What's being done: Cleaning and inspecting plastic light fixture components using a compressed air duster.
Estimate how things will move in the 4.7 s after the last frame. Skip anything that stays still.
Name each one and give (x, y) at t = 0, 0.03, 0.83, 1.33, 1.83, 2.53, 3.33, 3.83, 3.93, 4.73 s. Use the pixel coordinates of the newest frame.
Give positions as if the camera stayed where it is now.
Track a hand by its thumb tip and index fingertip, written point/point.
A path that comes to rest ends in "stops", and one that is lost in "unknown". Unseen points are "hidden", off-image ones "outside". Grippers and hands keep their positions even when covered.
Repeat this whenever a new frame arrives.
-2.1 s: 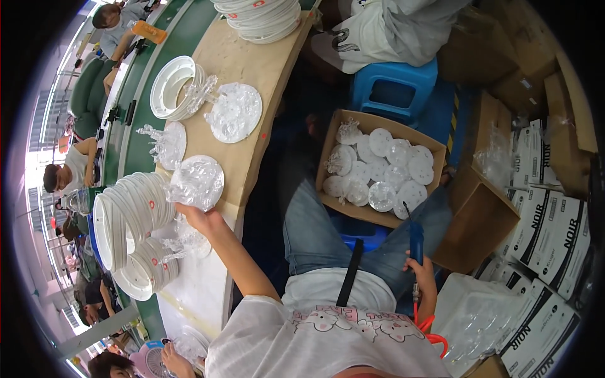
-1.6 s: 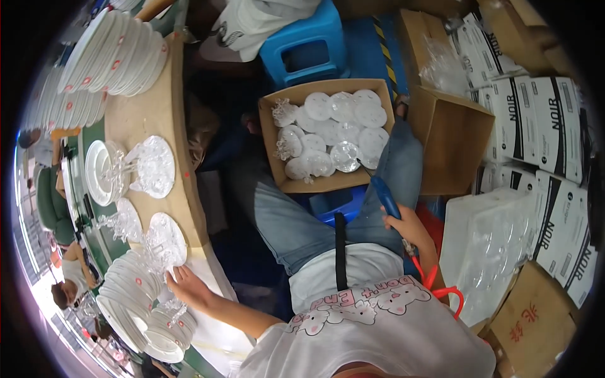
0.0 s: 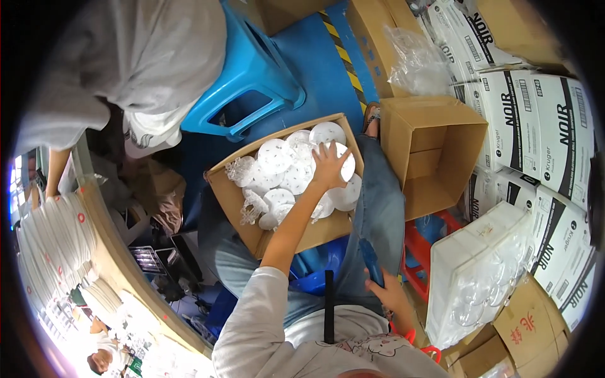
blue compressed air gun: (372, 262) (370, 263) (327, 306) (317, 321) (332, 312) (322, 316) (324, 316) (368, 291) (360, 293) (363, 289)
clear plastic ornament with round base: (337, 162) (333, 163) (259, 240) (256, 248) (252, 251) (249, 249) (245, 252) outside outside outside
left hand: (345, 186)/(350, 149) (342, 186)/(342, 148) (241, 240)/(253, 219) (235, 247)/(247, 225) (229, 251)/(241, 230) (227, 250)/(238, 228) (224, 256)/(231, 232) outside/(219, 374) outside/(215, 374) outside
right hand: (368, 281)/(370, 272) (367, 283)/(368, 272) (340, 330)/(339, 312) (334, 338)/(331, 323) (345, 331)/(346, 315) (337, 334)/(335, 319) (341, 331)/(339, 317) (371, 313)/(364, 297) (365, 314)/(357, 298) (365, 313)/(358, 298)

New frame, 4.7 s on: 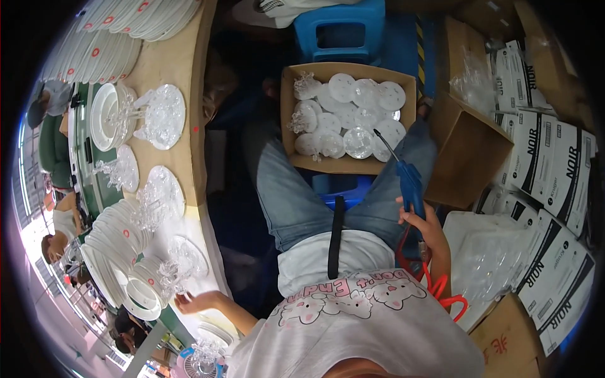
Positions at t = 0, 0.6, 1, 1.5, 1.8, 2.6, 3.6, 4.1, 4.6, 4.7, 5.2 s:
blue compressed air gun: (410, 187) (413, 190) (422, 190) (422, 190) (426, 193) (381, 199) (370, 193) (370, 195) (352, 196) (349, 203) (358, 199)
clear plastic ornament with round base: (389, 136) (389, 136) (388, 140) (384, 147) (383, 146) (333, 126) (310, 130) (308, 133) (306, 135) (306, 134) (302, 133)
left hand: (181, 304)/(175, 295) (365, 110)/(355, 96) (389, 147)/(399, 135) (382, 147)/(399, 144) (374, 155)/(398, 144) (309, 120)/(328, 112) (286, 129)/(305, 117) unknown
right hand: (406, 214)/(400, 200) (406, 209)/(403, 200) (414, 204)/(411, 196) (417, 204)/(413, 197) (420, 207)/(416, 199) (391, 223)/(391, 210) (377, 217)/(376, 204) (376, 218)/(373, 210) (359, 223)/(359, 206) (362, 222)/(363, 205) (364, 224)/(365, 213)

